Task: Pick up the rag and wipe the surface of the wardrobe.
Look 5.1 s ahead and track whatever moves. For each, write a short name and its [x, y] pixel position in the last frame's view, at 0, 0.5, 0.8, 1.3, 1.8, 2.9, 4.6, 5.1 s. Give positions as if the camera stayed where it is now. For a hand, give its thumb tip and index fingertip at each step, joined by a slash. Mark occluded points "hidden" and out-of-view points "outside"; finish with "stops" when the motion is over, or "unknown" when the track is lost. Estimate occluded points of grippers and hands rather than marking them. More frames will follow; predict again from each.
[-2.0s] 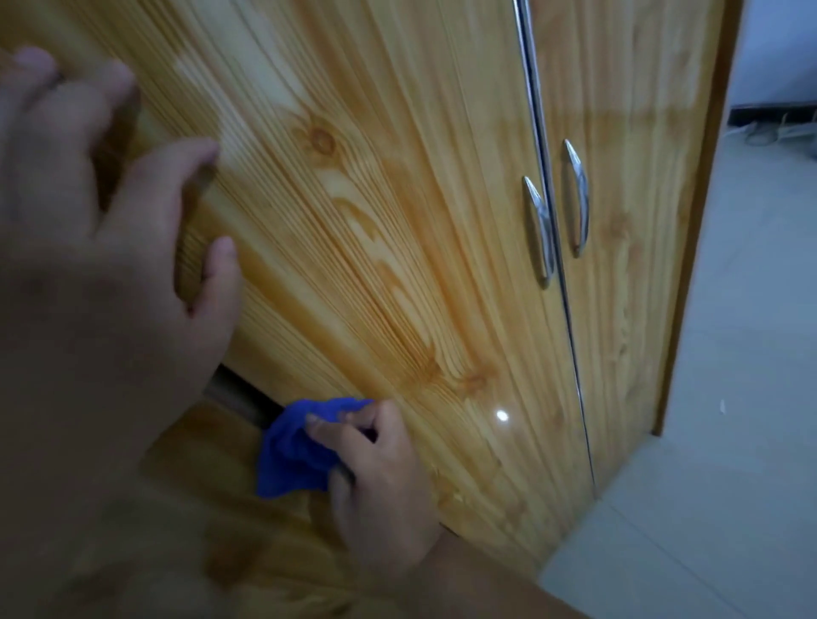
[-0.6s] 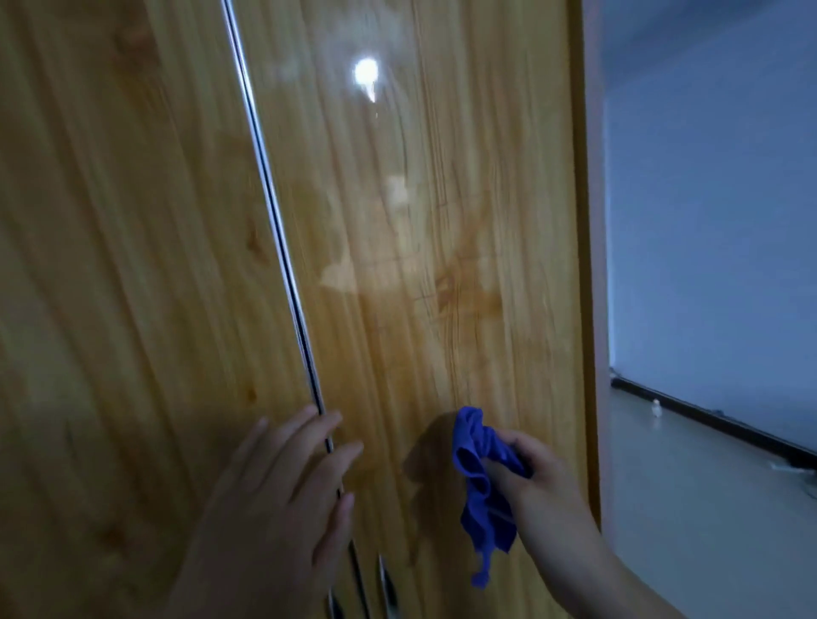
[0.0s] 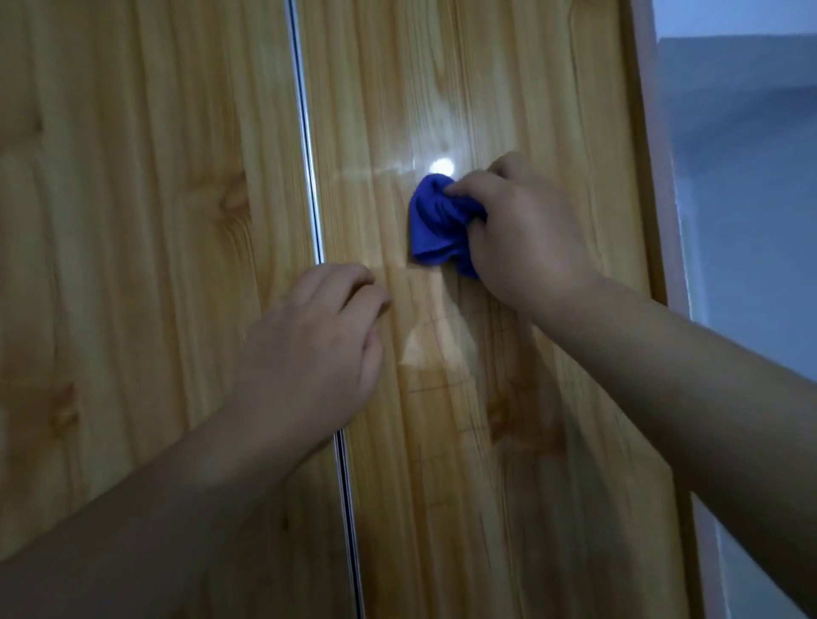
blue rag: [442, 226] [433, 520] [431, 585] [377, 306] outside [530, 580] [539, 474] outside
left hand: [369, 329]/[378, 303] [360, 341]/[370, 308] [324, 423]/[350, 358] [304, 451]/[321, 384] [355, 471]/[373, 414] [429, 417]/[415, 356] unknown
right hand: [482, 210]/[458, 181] [401, 525]/[418, 523] outside/[401, 591] [403, 287]/[388, 277] outside outside/[500, 577] [570, 490]/[549, 457] outside

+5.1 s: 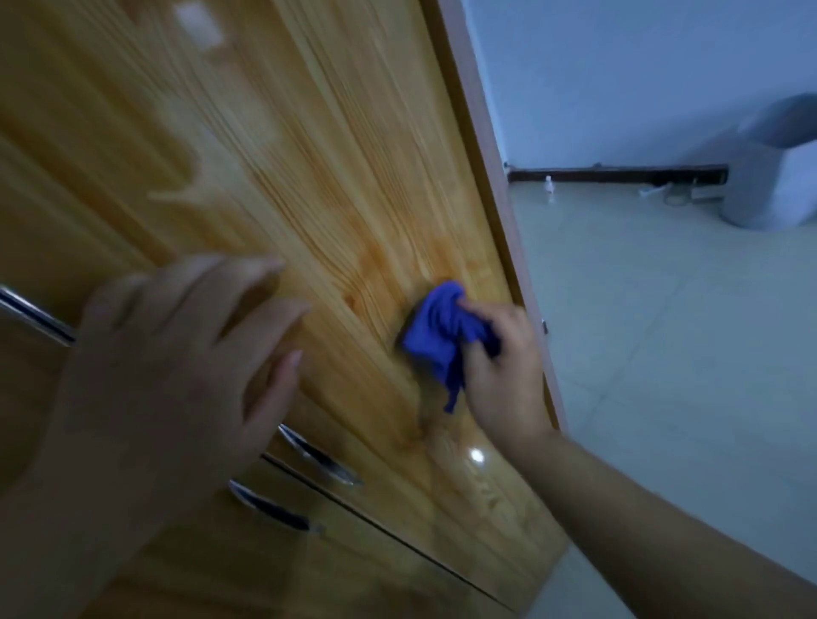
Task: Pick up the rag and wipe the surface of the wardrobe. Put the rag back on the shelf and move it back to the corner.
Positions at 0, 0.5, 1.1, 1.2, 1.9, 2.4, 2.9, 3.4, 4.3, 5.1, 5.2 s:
blue rag: [444, 334] [322, 368] [468, 261] [467, 262] [595, 553] outside outside outside outside outside outside
right hand: [470, 341]/[454, 301] [348, 408]/[332, 374] [471, 288]/[460, 253] [470, 279]/[462, 250] [602, 575]/[569, 571] outside outside outside outside outside outside

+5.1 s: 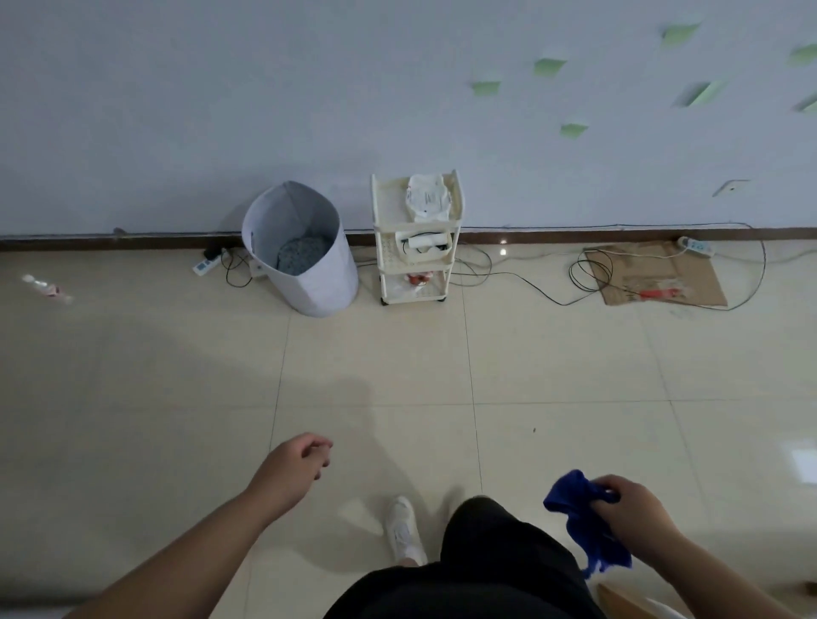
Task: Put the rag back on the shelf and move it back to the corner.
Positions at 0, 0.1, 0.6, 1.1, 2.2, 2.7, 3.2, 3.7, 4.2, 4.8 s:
blue rag: [586, 517] [585, 509] [521, 314] [453, 237] [397, 239] [390, 254] stops
white tiered shelf cart: [417, 237] [417, 237] [417, 237] [417, 237] [417, 237] [421, 257] [420, 253] [414, 244] [393, 276] [384, 367]
left hand: [323, 452]/[332, 453] [329, 400]/[338, 398] [343, 308]/[352, 307] [307, 236]/[314, 234] [347, 212]/[349, 214] [380, 186]/[378, 191] [371, 180]/[373, 184] [350, 172]/[355, 177] [345, 244]/[349, 248] [414, 412]/[407, 403]
right hand: [594, 509]/[586, 503] [591, 493]/[582, 487] [524, 269]/[515, 269] [443, 184]/[439, 184] [399, 196]/[400, 194] [457, 176]/[458, 183] [457, 166]/[453, 172] [440, 132]/[439, 140] [389, 161]/[389, 167] [333, 289]/[341, 292]

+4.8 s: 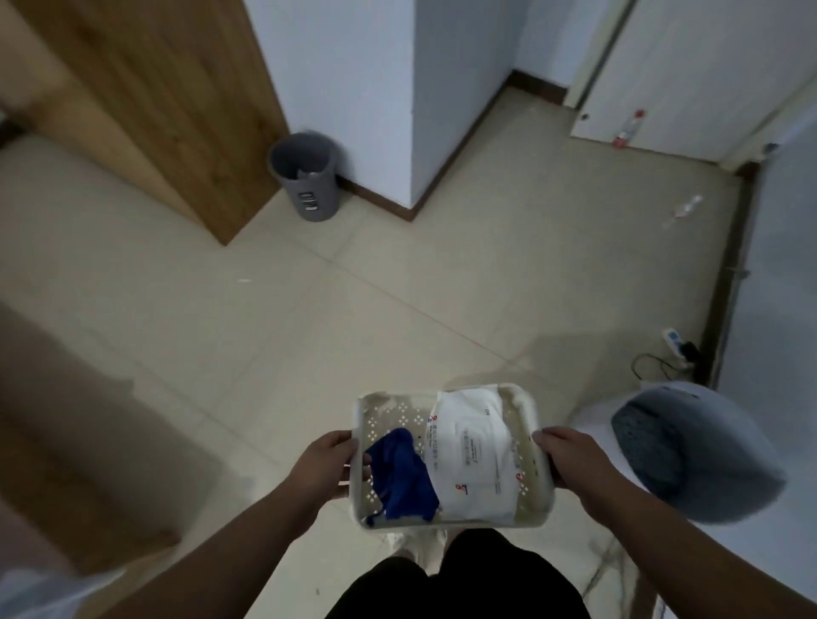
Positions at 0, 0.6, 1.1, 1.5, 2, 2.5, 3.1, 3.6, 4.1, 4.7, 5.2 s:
white tiered shelf cart: [451, 459] [327, 396] [207, 366] [138, 309] [40, 246] outside outside outside outside outside outside
left hand: [351, 444]/[366, 443] [211, 446]/[224, 438] [63, 430]/[80, 421] outside/[0, 340] outside outside outside outside outside outside outside
right hand: [534, 437]/[527, 445] [363, 325]/[361, 333] [207, 287]/[211, 294] [136, 229]/[138, 235] [21, 161]/[29, 171] outside outside outside outside outside outside

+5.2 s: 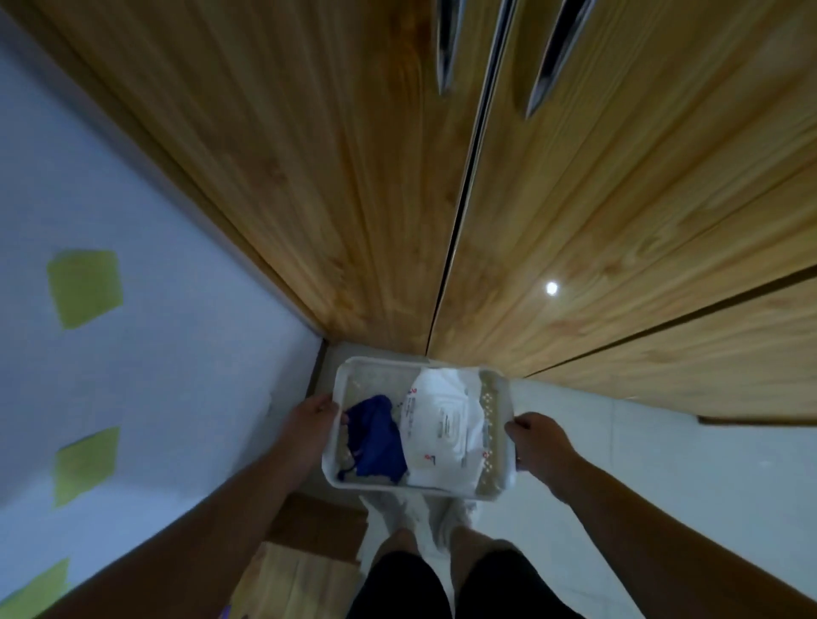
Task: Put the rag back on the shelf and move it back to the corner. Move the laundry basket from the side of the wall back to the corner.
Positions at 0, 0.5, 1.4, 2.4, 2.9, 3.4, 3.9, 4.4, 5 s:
white tiered shelf cart: [419, 428] [416, 387] [404, 379] [404, 379] hidden hidden hidden hidden hidden
left hand: [331, 406]/[348, 410] [346, 365]/[360, 368] [392, 391]/[401, 393] [761, 507]/[752, 513] outside outside outside outside outside
right hand: [511, 428]/[509, 442] [491, 395]/[487, 403] [592, 510]/[581, 510] outside outside outside outside outside outside

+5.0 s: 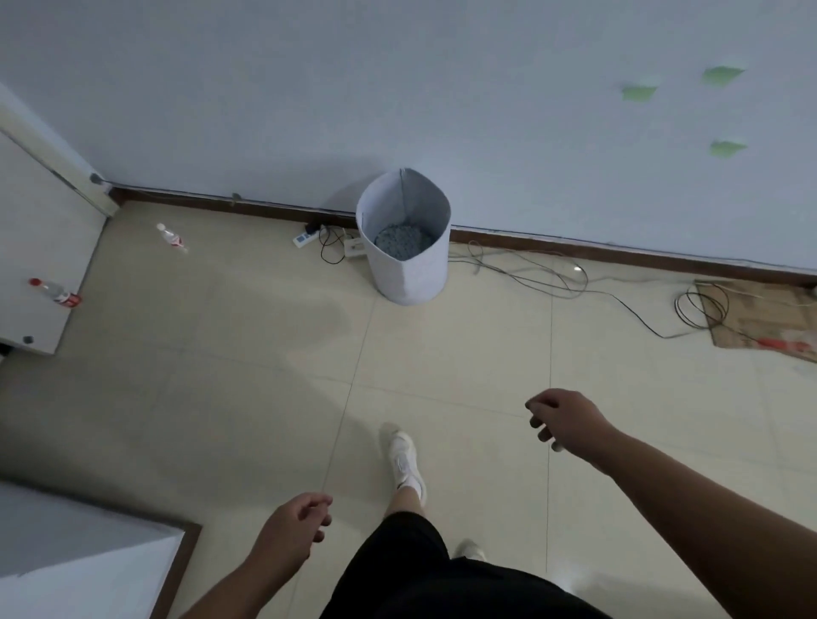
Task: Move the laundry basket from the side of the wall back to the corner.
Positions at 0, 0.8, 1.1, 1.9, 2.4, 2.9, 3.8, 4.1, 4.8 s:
gray felt laundry basket: [405, 236] [405, 236] [405, 236] [405, 236] [408, 244] [387, 201] [287, 193] [287, 244] [365, 361]
left hand: [322, 511]/[333, 508] [348, 211]/[357, 214] [334, 210]/[343, 211] [348, 191]/[350, 196] [366, 219]/[367, 225] [328, 163]/[329, 177] [222, 197]/[247, 199] [269, 255]/[298, 251] [464, 394]/[447, 371]
right hand: [535, 410]/[529, 417] [521, 269]/[515, 274] [483, 171]/[478, 178] [444, 189]/[446, 196] [443, 218]/[444, 224] [423, 140]/[426, 146] [245, 94]/[266, 104] [232, 162]/[233, 165] [260, 317]/[264, 322]

